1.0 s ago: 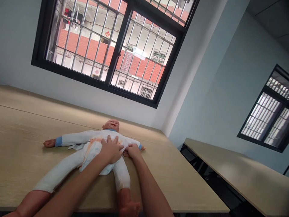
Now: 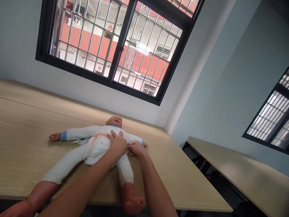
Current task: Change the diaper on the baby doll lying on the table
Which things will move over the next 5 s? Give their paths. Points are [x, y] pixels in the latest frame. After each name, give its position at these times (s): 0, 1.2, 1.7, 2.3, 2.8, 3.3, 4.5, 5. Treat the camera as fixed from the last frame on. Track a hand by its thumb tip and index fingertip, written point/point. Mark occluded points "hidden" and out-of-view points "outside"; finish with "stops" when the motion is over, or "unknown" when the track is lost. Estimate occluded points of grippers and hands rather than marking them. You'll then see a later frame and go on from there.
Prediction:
white patterned disposable diaper: [98, 149] [99, 149] [107, 151] [96, 151] [97, 151] [98, 146] [99, 144] [100, 144]
left hand: [125, 146]/[125, 141] [124, 145]/[125, 138] [98, 154]/[100, 138] [69, 154]/[72, 156] [75, 142]/[76, 139] [85, 135]/[84, 135] unknown

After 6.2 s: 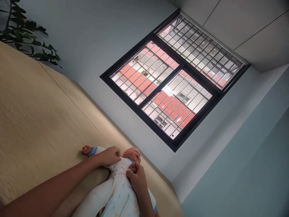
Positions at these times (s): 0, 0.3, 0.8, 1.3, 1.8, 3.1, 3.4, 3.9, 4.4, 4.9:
white patterned disposable diaper: [122, 194] [120, 198] [121, 202] [119, 198] [134, 203] [126, 196] [127, 198] [123, 196] stops
left hand: [120, 161]/[119, 160] [120, 171]/[110, 173] [124, 161]/[117, 162] unknown
right hand: [128, 173]/[130, 169] [130, 176]/[130, 172] [148, 193]/[147, 193] [142, 203]/[141, 200] [142, 199]/[143, 194] [146, 198]/[148, 199] [149, 195]/[150, 199] [142, 198]/[144, 203] [145, 206]/[148, 208] [144, 200]/[147, 205]

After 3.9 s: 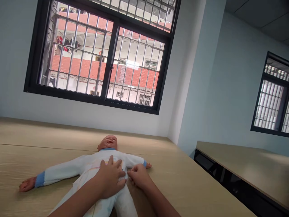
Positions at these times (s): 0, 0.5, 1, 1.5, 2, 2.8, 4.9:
white patterned disposable diaper: [99, 187] [99, 186] [96, 189] [94, 192] [93, 188] [92, 190] [92, 194]
left hand: [125, 179]/[124, 179] [125, 176]/[120, 179] [126, 177]/[121, 176] [122, 179]/[127, 157] [119, 194]/[123, 180] [118, 198]/[120, 201] [71, 202]/[74, 185]
right hand: [129, 171]/[132, 173] [133, 174]/[135, 174] [127, 172]/[131, 174] [122, 168]/[124, 169] [123, 164]/[125, 170] [111, 157]/[111, 159] [118, 176]/[124, 181]

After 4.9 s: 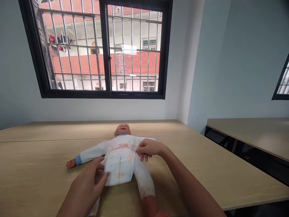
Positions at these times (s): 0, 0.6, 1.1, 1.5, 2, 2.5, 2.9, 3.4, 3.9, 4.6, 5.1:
right hand: [136, 151]/[142, 155] [132, 148]/[136, 149] [130, 147]/[133, 147] [132, 148]/[135, 149] [133, 147]/[136, 148] [132, 146]/[135, 148] [128, 163]/[131, 158] [130, 156]/[133, 153] [139, 143]/[141, 145] [133, 148]/[131, 144] [130, 148]/[133, 149]

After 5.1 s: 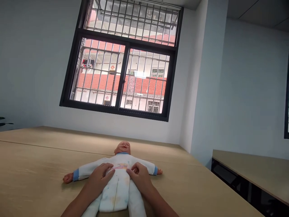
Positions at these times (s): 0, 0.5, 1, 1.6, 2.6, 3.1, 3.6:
left hand: [113, 169]/[114, 167] [113, 168]/[111, 170] [113, 167]/[111, 170] [113, 168]/[112, 170] [119, 166]/[117, 170] [115, 163]/[113, 169] [112, 163]/[108, 170]
right hand: [129, 170]/[131, 172] [131, 169]/[131, 173] [132, 173]/[130, 175] [131, 172]/[125, 164] [129, 168]/[130, 170] [133, 165]/[133, 167] [145, 172]/[144, 169]

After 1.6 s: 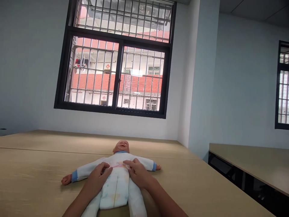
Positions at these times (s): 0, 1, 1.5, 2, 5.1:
white patterned disposable diaper: [116, 184] [116, 185] [116, 185] [114, 182] outside
left hand: [111, 166]/[111, 169] [118, 164]/[116, 169] [113, 162]/[112, 168] [110, 162]/[107, 169] unknown
right hand: [129, 169]/[123, 162] [127, 166]/[129, 168] [132, 162]/[131, 165] [144, 168]/[143, 166] [135, 188]/[138, 179]

